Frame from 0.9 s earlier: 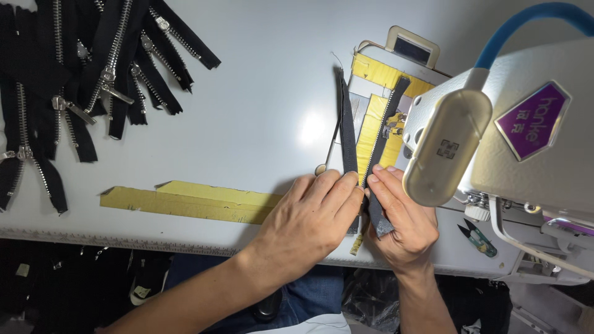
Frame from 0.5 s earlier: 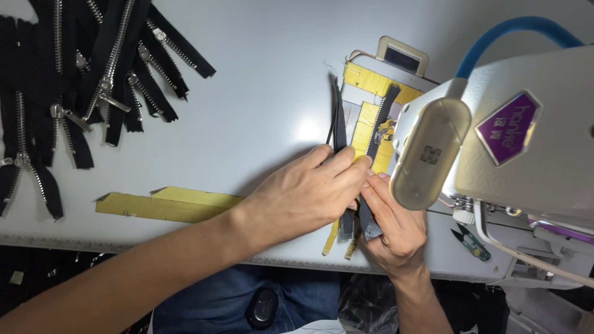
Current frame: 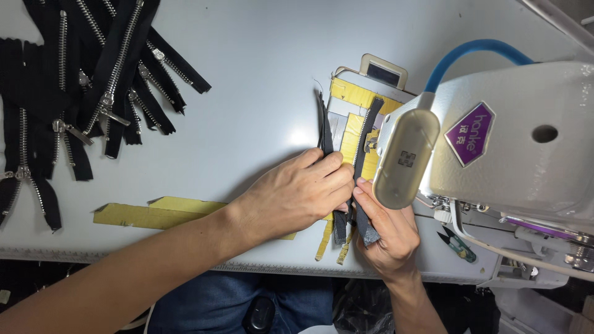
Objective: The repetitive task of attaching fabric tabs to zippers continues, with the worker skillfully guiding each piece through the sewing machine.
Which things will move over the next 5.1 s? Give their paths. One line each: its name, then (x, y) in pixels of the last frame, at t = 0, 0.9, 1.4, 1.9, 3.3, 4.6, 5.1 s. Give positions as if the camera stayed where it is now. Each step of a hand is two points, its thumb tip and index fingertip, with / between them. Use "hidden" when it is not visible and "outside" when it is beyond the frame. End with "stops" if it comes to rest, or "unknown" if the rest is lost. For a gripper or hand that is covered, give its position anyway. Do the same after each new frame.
black zipper with metal teeth: (350, 170) (349, 168) (356, 148) (350, 150) (357, 141) stops
left hand: (351, 200)/(338, 193) (350, 204)/(347, 183) (352, 185)/(353, 155) (345, 200)/(334, 196) (353, 200)/(340, 184) (350, 183)/(351, 184) (353, 180)/(350, 185)
right hand: (372, 210)/(357, 196) (378, 226)/(354, 196) (370, 194)/(354, 175) (354, 182)/(355, 172) (379, 200)/(360, 185) (376, 194)/(365, 188) (373, 197)/(363, 184)

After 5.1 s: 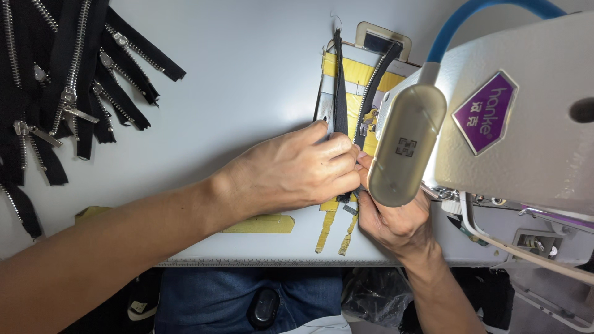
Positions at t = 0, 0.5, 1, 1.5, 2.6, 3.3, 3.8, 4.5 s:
black zipper with metal teeth: (355, 121) (356, 109) (351, 114) hidden (364, 137) (352, 112) (361, 115) (365, 130)
left hand: (346, 167)/(344, 173) (346, 158)/(341, 159) (364, 195)/(352, 170) (344, 174)/(355, 156) (359, 171)/(347, 149) (347, 150)/(346, 147) (367, 165)/(367, 148) (365, 112)/(355, 112)
right hand: (372, 183)/(359, 170) (367, 165)/(360, 157) (366, 170)/(375, 150) (383, 150)/(387, 149) (362, 185)/(368, 180) (344, 175)/(351, 176) (351, 179)/(359, 185) (359, 184)/(362, 189)

